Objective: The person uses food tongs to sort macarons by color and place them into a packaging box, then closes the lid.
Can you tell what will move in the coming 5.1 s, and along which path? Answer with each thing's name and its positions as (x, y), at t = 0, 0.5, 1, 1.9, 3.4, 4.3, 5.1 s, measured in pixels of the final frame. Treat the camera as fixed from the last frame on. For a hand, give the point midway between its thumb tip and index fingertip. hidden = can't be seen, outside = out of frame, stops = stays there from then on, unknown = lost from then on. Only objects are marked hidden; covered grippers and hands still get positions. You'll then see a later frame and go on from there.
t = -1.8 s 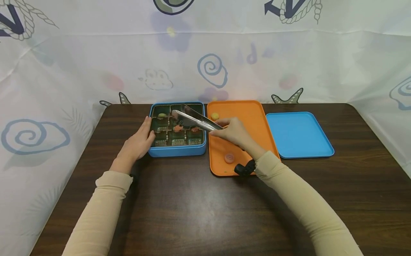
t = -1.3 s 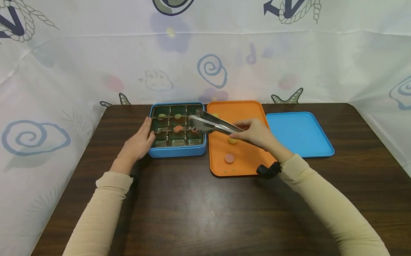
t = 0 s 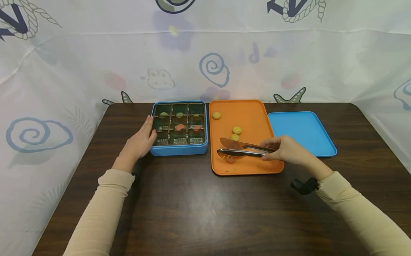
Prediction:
metal food tongs: (249, 150) (251, 149) (255, 144) (245, 117) (180, 118) (194, 111) (227, 112)
pink macaron: (231, 159) (231, 154) (236, 147) hidden (163, 118) (163, 130) (163, 130)
right hand: (254, 152) (257, 153) (261, 148) (247, 122) (183, 122) (197, 116) (227, 117)

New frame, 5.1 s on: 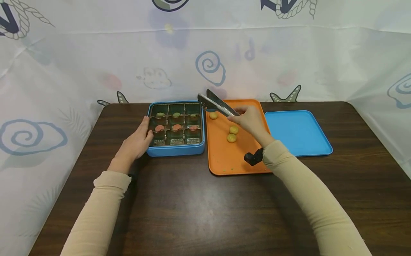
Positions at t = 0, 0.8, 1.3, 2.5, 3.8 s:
metal food tongs: (223, 109) (230, 116) (230, 118) (243, 113) (217, 132)
yellow macaron: (213, 115) (213, 115) (213, 115) (222, 109) (194, 130)
right hand: (224, 114) (231, 121) (231, 122) (243, 118) (223, 137)

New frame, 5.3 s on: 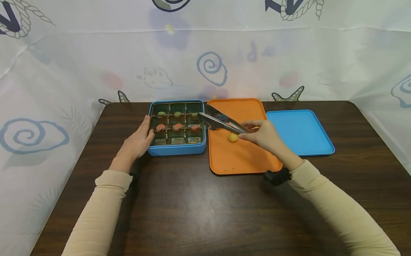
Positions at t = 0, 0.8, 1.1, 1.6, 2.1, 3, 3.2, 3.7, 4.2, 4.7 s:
metal food tongs: (228, 125) (252, 126) (252, 128) (254, 130) (255, 131) (251, 123) (246, 121) (226, 121) (203, 129) (197, 135)
yellow macaron: (235, 129) (235, 129) (235, 129) (238, 130) (238, 129) (230, 117) (225, 115) (203, 115) (180, 126) (174, 135)
right hand: (234, 130) (255, 131) (257, 134) (258, 137) (258, 137) (254, 128) (249, 127) (231, 127) (209, 135) (203, 140)

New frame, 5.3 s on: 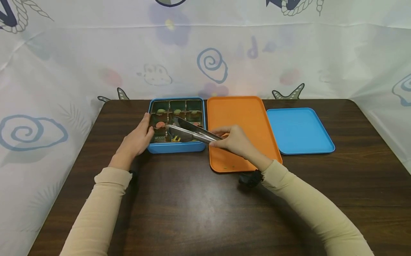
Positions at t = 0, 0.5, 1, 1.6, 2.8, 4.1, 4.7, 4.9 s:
metal food tongs: (196, 133) (219, 125) (243, 128) (250, 132) (252, 134) (250, 128) (230, 121) (218, 120)
yellow macaron: (233, 135) (233, 135) (233, 135) (233, 135) (233, 134) (228, 120) (208, 118) (196, 117)
right hand: (205, 139) (227, 132) (248, 134) (255, 138) (258, 140) (253, 134) (233, 128) (224, 127)

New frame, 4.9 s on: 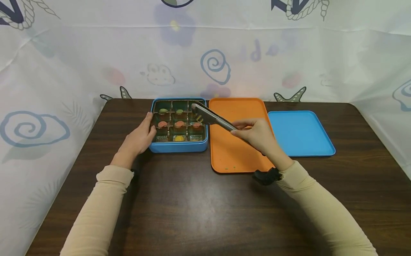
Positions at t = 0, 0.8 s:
metal food tongs: (220, 121) (184, 129)
yellow macaron: (199, 118) (161, 129)
right hand: (226, 129) (192, 136)

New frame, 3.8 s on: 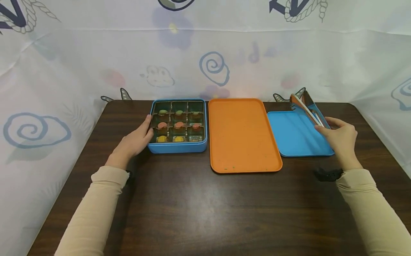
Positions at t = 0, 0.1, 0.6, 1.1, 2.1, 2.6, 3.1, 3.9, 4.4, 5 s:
metal food tongs: (313, 114) (317, 115) (337, 125) (345, 130) (358, 140) stops
left hand: (147, 120) (147, 120) (147, 120) (147, 120) (147, 121) (151, 121) (182, 112) (261, 142) (283, 155) (283, 161)
right hand: (314, 121) (320, 122) (336, 130) (346, 133) (359, 141) (361, 143) (354, 129) (322, 150) (321, 155) (328, 159)

